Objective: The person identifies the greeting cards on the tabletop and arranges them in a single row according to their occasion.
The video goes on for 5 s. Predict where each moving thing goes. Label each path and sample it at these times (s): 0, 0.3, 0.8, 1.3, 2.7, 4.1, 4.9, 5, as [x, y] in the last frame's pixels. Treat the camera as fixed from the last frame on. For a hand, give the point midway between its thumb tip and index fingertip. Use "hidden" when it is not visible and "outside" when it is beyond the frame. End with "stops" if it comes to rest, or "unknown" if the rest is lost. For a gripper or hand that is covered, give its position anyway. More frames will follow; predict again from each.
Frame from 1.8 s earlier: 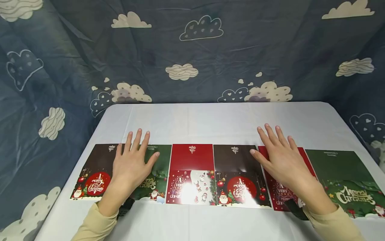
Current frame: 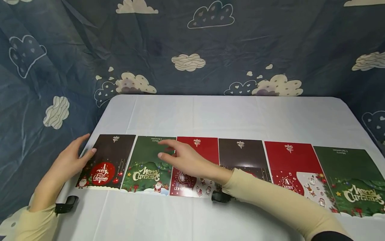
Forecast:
dark brown Christmas card: [108, 160] [108, 160] [108, 160] [108, 160] [107, 158] [123, 119] [129, 115] [129, 115]
left hand: [100, 141] [95, 144] [94, 150] [95, 151] [97, 151] [113, 116] [117, 115] [118, 115]
right hand: [164, 149] [150, 152] [137, 156] [136, 156] [132, 151] [149, 112] [152, 114] [153, 114]

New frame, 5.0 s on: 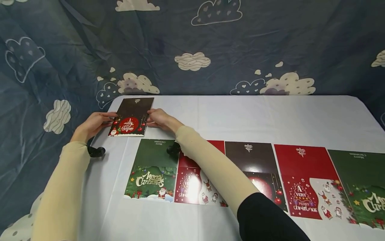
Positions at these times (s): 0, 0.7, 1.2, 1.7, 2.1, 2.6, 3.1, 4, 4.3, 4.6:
left hand: [120, 116] [122, 118] [122, 119] [121, 120] [121, 119] [121, 122] [128, 141] [137, 158] [137, 156] [149, 158]
right hand: [156, 115] [153, 119] [153, 122] [153, 120] [152, 117] [156, 116] [167, 122] [185, 158] [186, 158] [193, 155]

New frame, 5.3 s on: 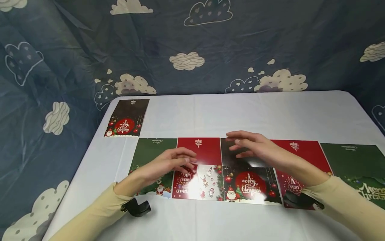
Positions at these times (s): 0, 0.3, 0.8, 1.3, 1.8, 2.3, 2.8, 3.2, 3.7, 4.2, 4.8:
dark brown Christmas card: [247, 168] [247, 168] [247, 168] [247, 168] [247, 168] [252, 167] [254, 169] [253, 170] [250, 163] [245, 160] [224, 142]
left hand: [198, 158] [210, 159] [225, 162] [227, 164] [228, 166] [228, 162] [229, 158] [233, 164] [227, 160] [222, 155] [204, 139]
right hand: [235, 141] [262, 144] [278, 156] [277, 158] [279, 156] [281, 153] [280, 155] [279, 155] [278, 154] [272, 155] [251, 139]

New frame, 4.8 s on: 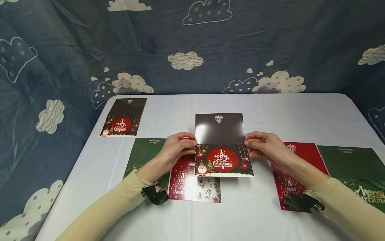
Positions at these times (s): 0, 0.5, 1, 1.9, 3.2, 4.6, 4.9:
dark brown Christmas card: [221, 144] [202, 132] [183, 123] [159, 113] stops
left hand: [202, 140] [184, 128] [167, 120] [147, 111] [143, 118] [151, 133] [150, 133]
right hand: [249, 140] [229, 130] [208, 119] [183, 111] [182, 113] [183, 116] [182, 117]

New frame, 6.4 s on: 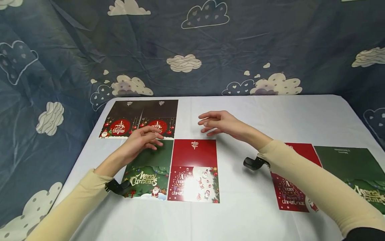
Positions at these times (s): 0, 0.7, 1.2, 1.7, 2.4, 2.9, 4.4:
left hand: [166, 132] [174, 150] [153, 157] [135, 156] [133, 156] [132, 155] [139, 157]
right hand: [207, 121] [225, 140] [217, 153] [198, 161] [177, 163] stops

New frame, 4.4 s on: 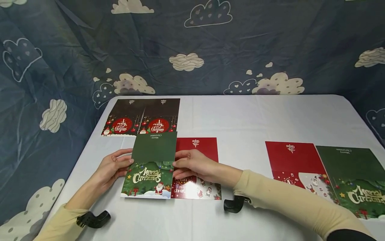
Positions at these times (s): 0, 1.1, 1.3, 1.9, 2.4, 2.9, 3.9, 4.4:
green Christmas card: [151, 163] [181, 136] [188, 128] [199, 116] stops
left hand: [141, 155] [165, 131] [173, 124] [184, 115] [185, 113] [181, 117] [180, 122] [183, 123]
right hand: [177, 161] [206, 133] [213, 124] [221, 113] [222, 114] [222, 112] [222, 115] [220, 125]

